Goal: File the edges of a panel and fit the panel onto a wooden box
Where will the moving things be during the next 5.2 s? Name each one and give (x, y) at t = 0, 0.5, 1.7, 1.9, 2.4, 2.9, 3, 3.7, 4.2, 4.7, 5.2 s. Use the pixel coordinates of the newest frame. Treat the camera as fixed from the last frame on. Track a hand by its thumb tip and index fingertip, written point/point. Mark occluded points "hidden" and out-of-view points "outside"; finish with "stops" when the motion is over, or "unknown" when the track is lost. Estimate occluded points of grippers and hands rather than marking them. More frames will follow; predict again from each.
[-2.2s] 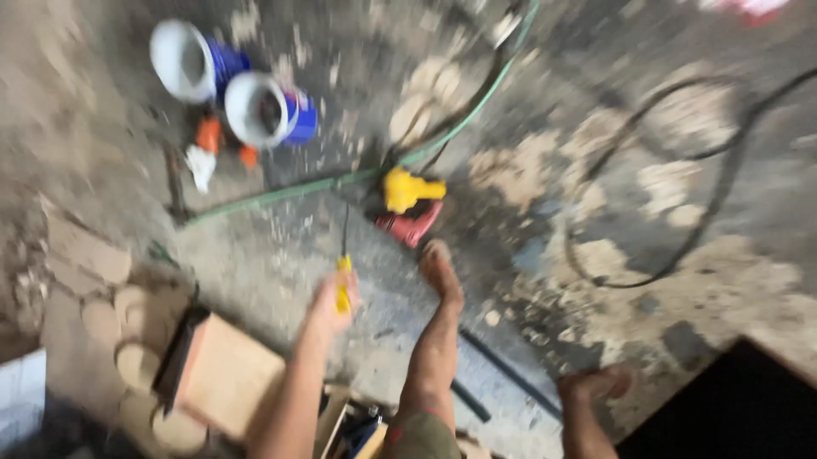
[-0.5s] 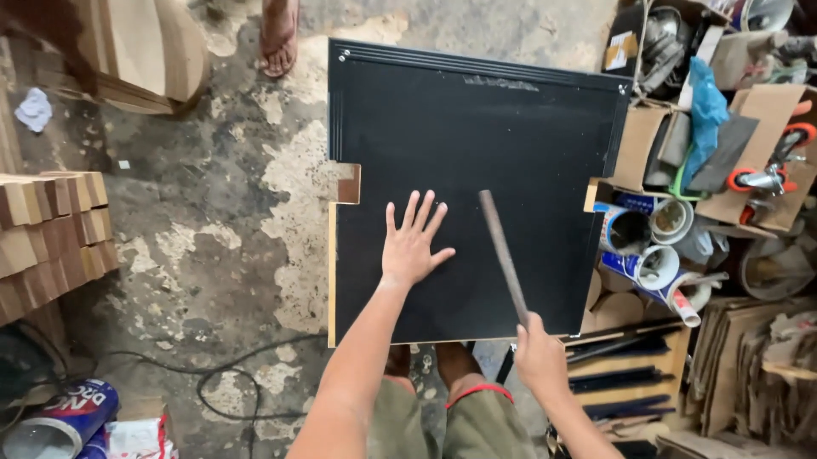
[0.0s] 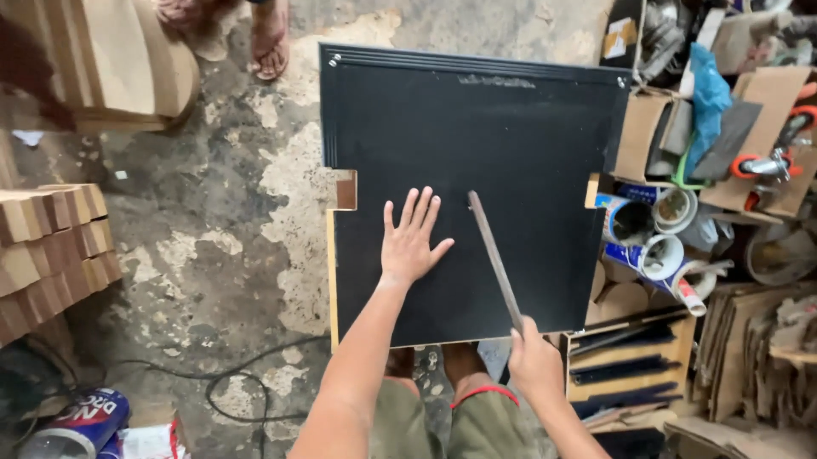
metal file with yellow handle: (520, 324) (513, 316) (474, 231) (490, 238) (459, 242) (436, 238) (430, 230) (456, 251) (458, 251) (487, 231) (485, 219)
left hand: (451, 239)/(437, 196) (446, 212)/(436, 167) (425, 168)/(417, 124) (423, 166)/(417, 123) (420, 167)/(416, 126) (423, 143)/(436, 103) (425, 142)/(436, 104) (421, 142)/(433, 105) (424, 141)/(437, 102) (423, 135)/(436, 99) (424, 134)/(437, 97)
right hand: (515, 334)/(520, 319) (509, 327)/(515, 319) (462, 205)/(463, 209) (481, 217)/(480, 231) (451, 217)/(449, 218) (434, 213)/(429, 218) (434, 200)/(431, 206) (455, 219)/(451, 233) (454, 227)/(454, 239) (482, 217)/(478, 237) (479, 197)/(476, 221)

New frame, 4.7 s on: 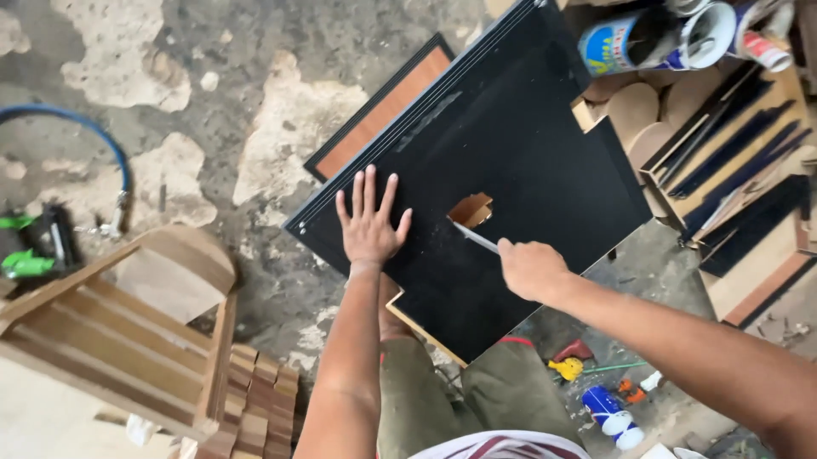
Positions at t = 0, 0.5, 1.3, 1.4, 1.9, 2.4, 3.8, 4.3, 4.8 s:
metal file with yellow handle: (517, 258) (508, 231) (555, 224) (547, 225) (562, 218) (538, 286) (536, 246) (516, 213) (533, 262)
right hand: (505, 256)/(513, 261) (490, 221)/(502, 232) (522, 216)/(523, 216) (520, 216)/(519, 215) (532, 211)/(532, 209) (519, 280)/(520, 281) (518, 223)/(516, 233) (496, 188)/(496, 202) (514, 250)/(512, 261)

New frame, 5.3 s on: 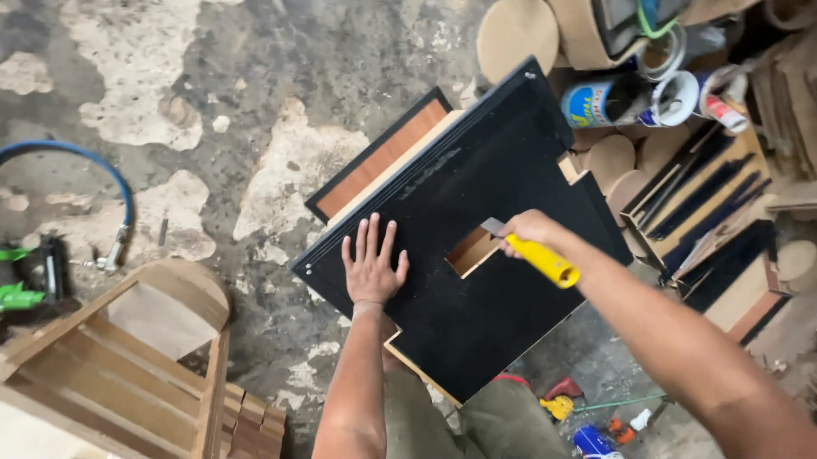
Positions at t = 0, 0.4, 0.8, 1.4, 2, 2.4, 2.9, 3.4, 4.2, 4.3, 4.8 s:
metal file with yellow handle: (520, 244) (541, 286) (520, 259) (498, 293) (495, 309) (493, 316) (497, 321) (552, 281) (524, 246) (518, 256) (517, 250)
right hand: (500, 230)/(500, 243) (520, 270)/(523, 259) (500, 237)/(499, 252) (480, 274)/(477, 264) (483, 290)/(483, 273) (478, 295)/(476, 281) (484, 299)/(483, 283) (532, 260)/(526, 269) (503, 229)/(501, 245) (501, 236)/(497, 251) (497, 232)/(495, 242)

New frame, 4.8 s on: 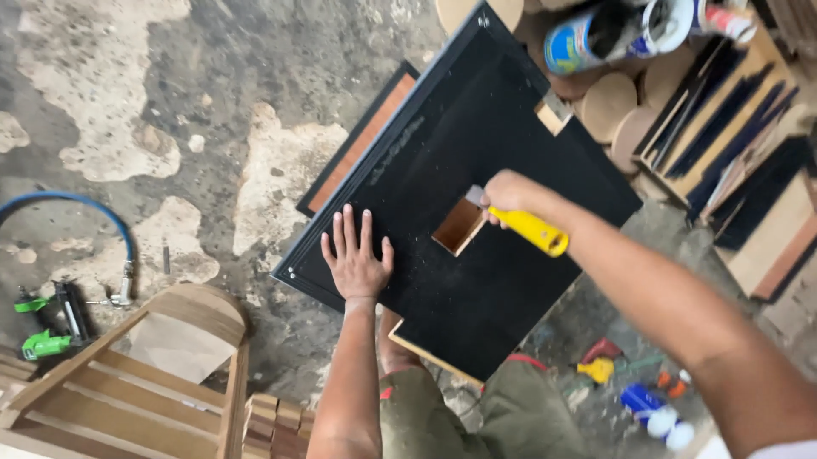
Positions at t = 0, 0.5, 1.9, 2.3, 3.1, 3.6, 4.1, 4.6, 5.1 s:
metal file with yellow handle: (507, 214) (553, 237) (542, 178) (550, 187) (539, 216) (530, 220) (530, 220) (523, 254) (505, 264)
right hand: (482, 200)/(483, 211) (547, 246)/(530, 225) (503, 192)/(517, 194) (508, 194)/(523, 196) (516, 219)/(531, 225) (510, 225)/(509, 216) (510, 226)/(525, 226) (496, 240)/(492, 231) (474, 251)/(471, 242)

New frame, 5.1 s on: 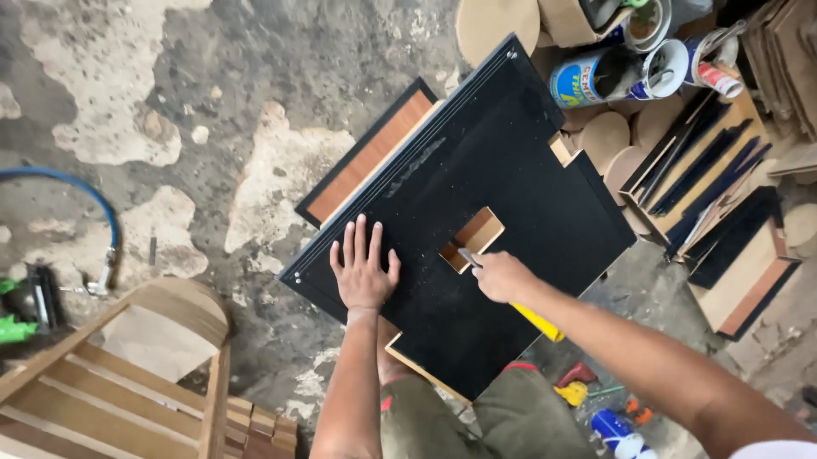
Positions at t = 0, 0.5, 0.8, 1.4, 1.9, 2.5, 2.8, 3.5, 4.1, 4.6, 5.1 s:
metal file with yellow handle: (504, 288) (487, 311) (514, 298) (534, 312) (525, 291) (516, 301) (500, 233) (502, 239) (483, 236) (481, 253) (495, 241)
left hand: (390, 252)/(379, 224) (389, 252)/(378, 224) (388, 255)/(377, 227) (387, 253)/(375, 225) (383, 253)/(371, 225) (488, 152)/(490, 115) (484, 151)/(493, 113) (482, 146)/(498, 108) (477, 151)/(487, 113) stops
right hand: (476, 272)/(472, 263) (464, 288)/(461, 277) (500, 278)/(492, 275) (524, 300)/(512, 280) (521, 282)/(502, 274) (504, 281)/(506, 276) (492, 216)/(506, 224) (504, 211)/(488, 230) (474, 214)/(481, 224) (470, 229)/(481, 244) (487, 219)/(494, 232)

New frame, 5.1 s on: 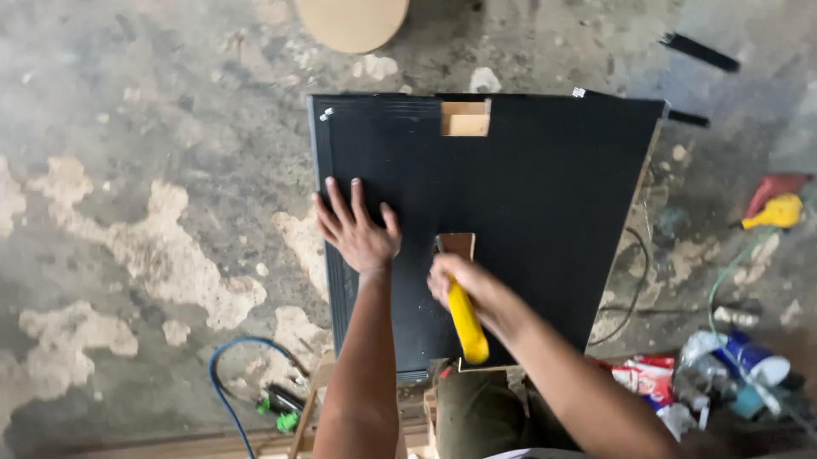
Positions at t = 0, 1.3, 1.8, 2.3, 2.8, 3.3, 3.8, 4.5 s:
metal file with yellow handle: (453, 288) (446, 303) (461, 303) (487, 292) (453, 285) (452, 279) (473, 309) (460, 300)
right hand: (433, 274)/(447, 281) (426, 289)/(441, 298) (437, 290)/(445, 301) (455, 276)/(472, 291) (428, 271)/(435, 288) (427, 266)/(434, 285) (450, 304)/(462, 306) (438, 296)/(441, 283)

